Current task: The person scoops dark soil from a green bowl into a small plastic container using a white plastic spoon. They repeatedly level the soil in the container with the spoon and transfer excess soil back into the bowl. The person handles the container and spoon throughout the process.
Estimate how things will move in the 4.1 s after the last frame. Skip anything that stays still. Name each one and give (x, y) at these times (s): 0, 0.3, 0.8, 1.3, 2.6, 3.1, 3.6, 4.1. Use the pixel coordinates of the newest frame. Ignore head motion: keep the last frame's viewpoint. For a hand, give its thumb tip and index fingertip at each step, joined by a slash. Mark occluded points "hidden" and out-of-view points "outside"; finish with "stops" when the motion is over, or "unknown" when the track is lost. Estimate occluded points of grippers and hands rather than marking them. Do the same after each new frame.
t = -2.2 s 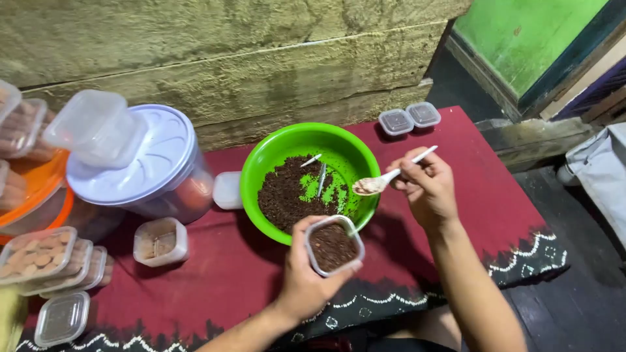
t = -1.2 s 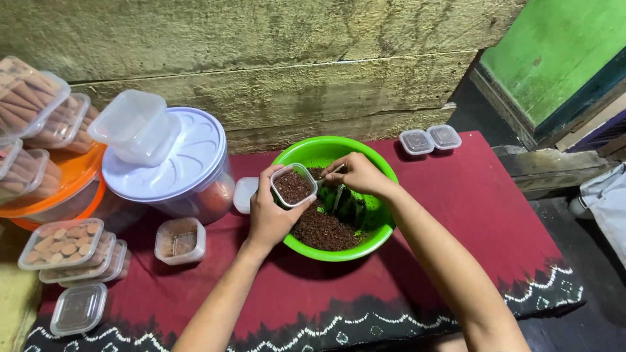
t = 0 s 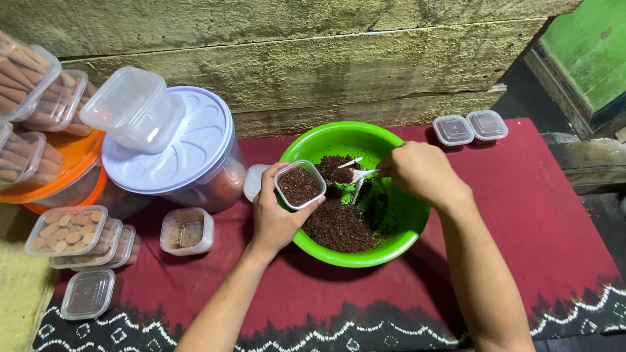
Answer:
small clear plastic container with soil: (299, 185) (301, 185) (313, 196) (313, 202) (493, 222) (484, 200) (487, 194) (484, 191)
white plastic spoon: (364, 173) (368, 169) (367, 174) (328, 193) (510, 219) (508, 194) (502, 180) (500, 180)
left hand: (323, 199)/(288, 164) (324, 200)/(289, 163) (330, 217)/(303, 177) (333, 223)/(304, 181) (513, 248)/(486, 196) (500, 226)/(480, 178) (508, 217)/(481, 176) (508, 212)/(479, 171)
right hand: (384, 175)/(389, 177) (387, 170)/(390, 171) (394, 178)/(392, 182) (371, 200)/(368, 203) (538, 226)/(523, 207) (526, 194)/(525, 174) (503, 170)/(498, 168) (513, 162)/(504, 169)

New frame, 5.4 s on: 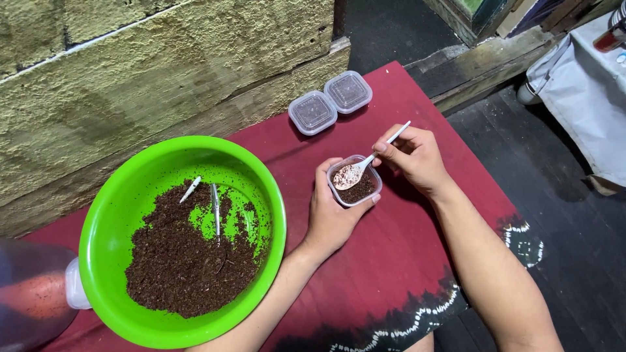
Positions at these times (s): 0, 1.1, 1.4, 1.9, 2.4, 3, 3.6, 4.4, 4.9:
small clear plastic container with soil: (354, 181) (352, 180) (351, 179) (369, 178) (402, 160) (398, 162) (393, 156) (379, 153) (380, 153)
white plastic spoon: (369, 160) (374, 155) (369, 157) (388, 152) (419, 135) (415, 137) (413, 132) (400, 134) (403, 131)
left hand: (382, 199)/(343, 159) (379, 198)/(338, 160) (380, 197)/(339, 159) (397, 197)/(357, 158) (428, 182)/(390, 137) (424, 183)/(392, 137) (421, 174)/(384, 135) (409, 163)/(364, 136) (408, 166)/(366, 134)
right hand: (373, 143)/(375, 149) (382, 139)/(382, 146) (373, 138)/(372, 145) (392, 124)/(387, 139) (432, 101)/(419, 121) (424, 107)/(412, 126) (425, 105)/(415, 121) (409, 116)/(408, 125) (414, 114)/(411, 123)

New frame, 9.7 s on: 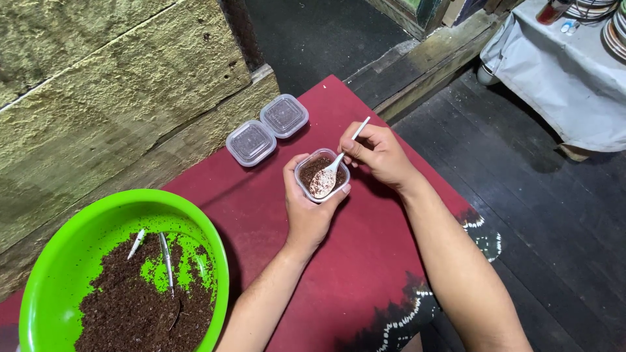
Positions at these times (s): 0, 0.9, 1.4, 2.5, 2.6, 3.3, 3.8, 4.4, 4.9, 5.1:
small clear plastic container with soil: (322, 175) (322, 175) (327, 176) (327, 178) (328, 177) (328, 179) (329, 179) (340, 184) (349, 187) (349, 187)
white plastic spoon: (338, 159) (337, 156) (339, 154) (339, 154) (340, 154) (341, 154) (343, 153) (349, 152) (355, 154) (355, 156)
left hand: (352, 189)/(306, 156) (353, 189)/(308, 156) (355, 190)/(311, 155) (357, 192)/(313, 156) (357, 192)/(313, 156) (357, 194)/(313, 158) (358, 195)/(315, 158) (369, 203)/(329, 160) (375, 212)/(339, 165) (375, 211)/(338, 164)
right hand: (338, 139)/(338, 151) (336, 134)/(336, 146) (337, 133)/(337, 143) (336, 132)/(336, 143) (337, 132)/(336, 142) (337, 133)/(336, 142) (338, 132)/(337, 141) (344, 128)/(344, 139) (347, 129)/(348, 142) (346, 130)/(348, 143)

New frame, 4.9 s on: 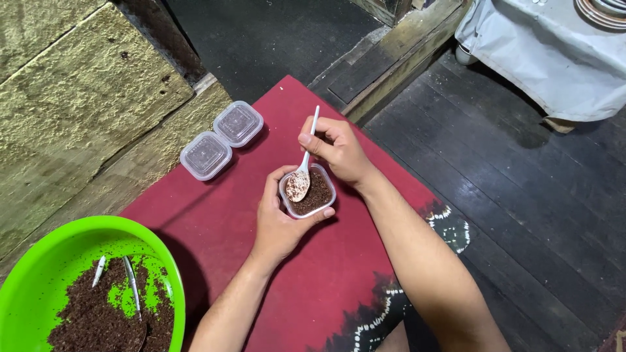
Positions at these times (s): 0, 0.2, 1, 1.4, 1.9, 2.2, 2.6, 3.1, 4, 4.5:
small clear plastic container with soil: (307, 191) (307, 190) (299, 188) (296, 179) (290, 182) (293, 183) (285, 184) (284, 181) (297, 188) (299, 189)
left hand: (335, 213)/(296, 169) (334, 213)/(295, 168) (328, 210)/(288, 160) (302, 199)/(287, 155) (300, 212)/(287, 158) (309, 209)/(285, 157) (310, 202)/(272, 161) (311, 200)/(269, 160) (319, 207)/(282, 159) (320, 208)/(287, 162)
right hand: (294, 132)/(298, 145) (293, 134)/(297, 147) (310, 124)/(311, 143) (312, 119)/(313, 138) (299, 128)/(301, 145) (300, 131)/(301, 150) (299, 131)/(299, 148) (298, 133)/(299, 149) (310, 121)/(308, 141) (303, 129)/(306, 147)

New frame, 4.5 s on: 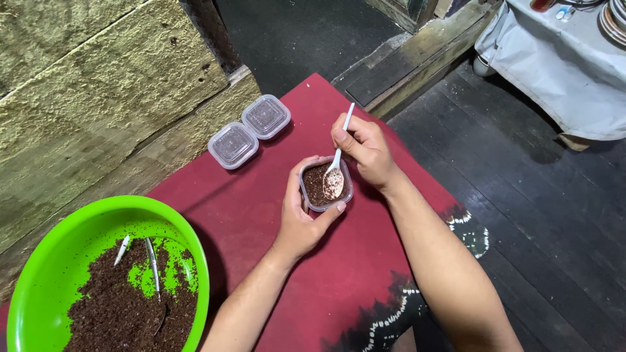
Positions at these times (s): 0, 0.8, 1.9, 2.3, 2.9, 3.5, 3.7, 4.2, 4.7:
small clear plastic container with soil: (326, 184) (332, 188) (328, 186) (322, 180) (316, 175) (312, 173) stops
white plastic spoon: (338, 154) (339, 161) (332, 159) (328, 154) (327, 149) stops
left hand: (345, 204)/(315, 156) (350, 212)/(327, 161) (348, 208)/(322, 160) (348, 200)/(315, 156) (344, 193)/(306, 156) (340, 189)/(301, 156) (338, 188)/(299, 155) stops
right hand: (335, 125)/(334, 144) (328, 136)/(332, 154) (320, 137)/(323, 148) (321, 131)/(324, 141) (324, 129)/(327, 136) (318, 133)/(323, 142) (316, 134)/(324, 144) (321, 131)/(328, 144) (324, 129)/(331, 141)

